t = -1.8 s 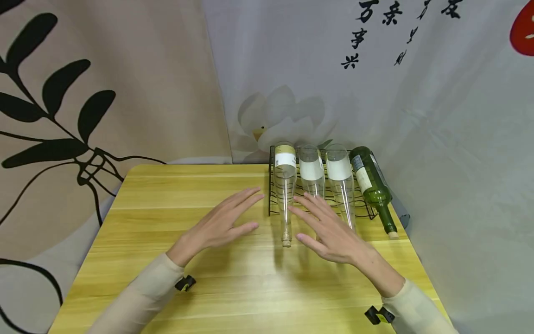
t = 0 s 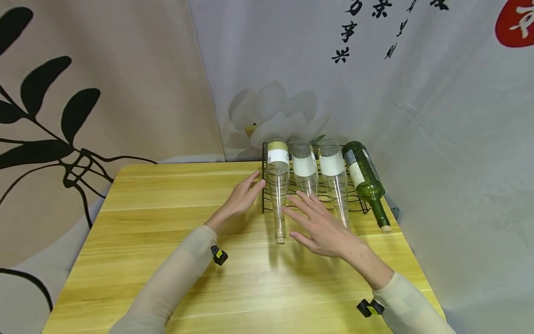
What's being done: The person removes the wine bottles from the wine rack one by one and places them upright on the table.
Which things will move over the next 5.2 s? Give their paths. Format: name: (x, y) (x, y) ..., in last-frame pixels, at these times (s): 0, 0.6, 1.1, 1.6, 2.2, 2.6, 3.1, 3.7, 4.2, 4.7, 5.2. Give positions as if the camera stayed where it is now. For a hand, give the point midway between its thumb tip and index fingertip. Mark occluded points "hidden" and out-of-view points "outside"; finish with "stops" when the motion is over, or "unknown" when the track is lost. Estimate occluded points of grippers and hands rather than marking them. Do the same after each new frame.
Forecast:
clear corked wine bottle with white and gold label: (279, 180) (279, 180) (279, 180) (279, 180) (279, 180) (278, 179) (278, 180) (279, 181) (279, 180) (279, 175) (278, 168)

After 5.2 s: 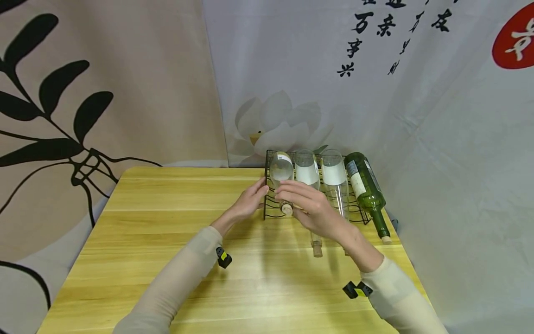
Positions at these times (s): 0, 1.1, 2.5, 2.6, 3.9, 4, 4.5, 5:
clear corked wine bottle with white and gold label: (282, 174) (282, 160) (287, 158) (287, 159) (298, 176) (297, 179) (290, 199) (282, 215)
right hand: (280, 199) (276, 181) (291, 150) (293, 149) (315, 153) (315, 153) (307, 167) (289, 181)

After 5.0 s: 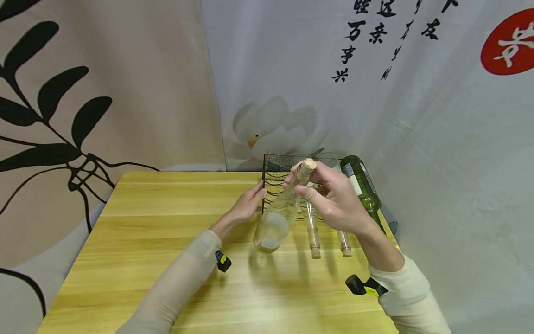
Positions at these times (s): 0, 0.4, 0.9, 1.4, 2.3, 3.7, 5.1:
clear corked wine bottle with white and gold label: (279, 216) (275, 224) (272, 230) stops
right hand: (287, 183) (279, 192) (271, 203) (269, 206) (268, 205) (304, 191) (361, 171)

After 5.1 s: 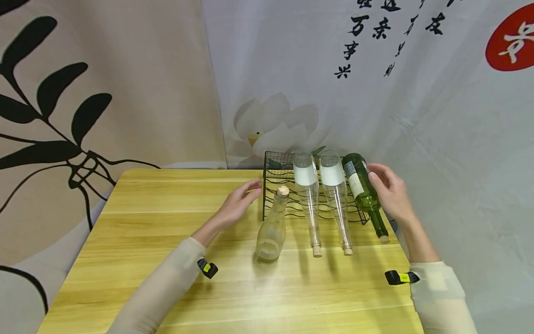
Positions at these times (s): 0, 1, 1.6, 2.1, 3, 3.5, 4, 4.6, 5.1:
clear corked wine bottle with white and gold label: (272, 228) (272, 228) (272, 228) (272, 230) (272, 230) (271, 229) (260, 223) (237, 211) (205, 198)
left hand: (256, 184) (262, 187) (269, 193) (277, 201) (282, 209) (278, 206) (267, 199) (238, 182) (201, 166)
right hand: (363, 169) (379, 188) (375, 194) stops

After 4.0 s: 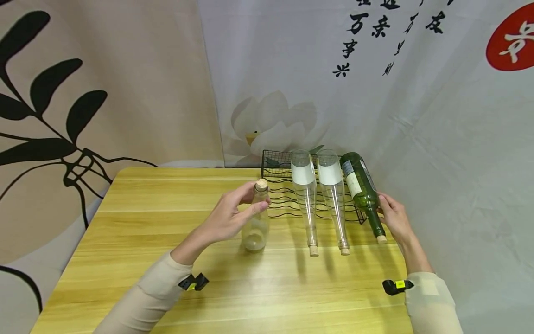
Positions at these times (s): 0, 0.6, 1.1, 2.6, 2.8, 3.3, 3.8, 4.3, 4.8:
clear corked wine bottle with white and gold label: (256, 224) (233, 211) (201, 198) (152, 173) (149, 171) (146, 167) stops
left hand: (263, 199) (234, 182) (197, 165) (135, 132) (132, 129) (128, 124) stops

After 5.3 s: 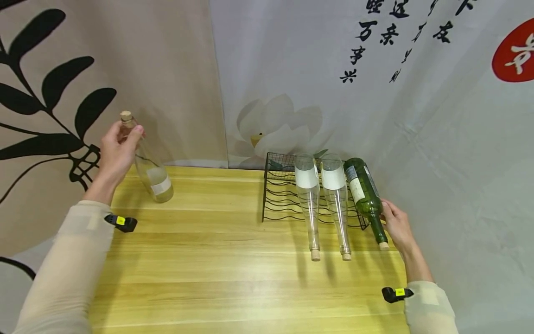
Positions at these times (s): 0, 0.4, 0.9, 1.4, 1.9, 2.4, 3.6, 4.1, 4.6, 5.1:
left hand: (136, 126) (133, 125) (128, 126) (124, 133) (142, 148) (192, 166) (257, 189) (262, 187) stops

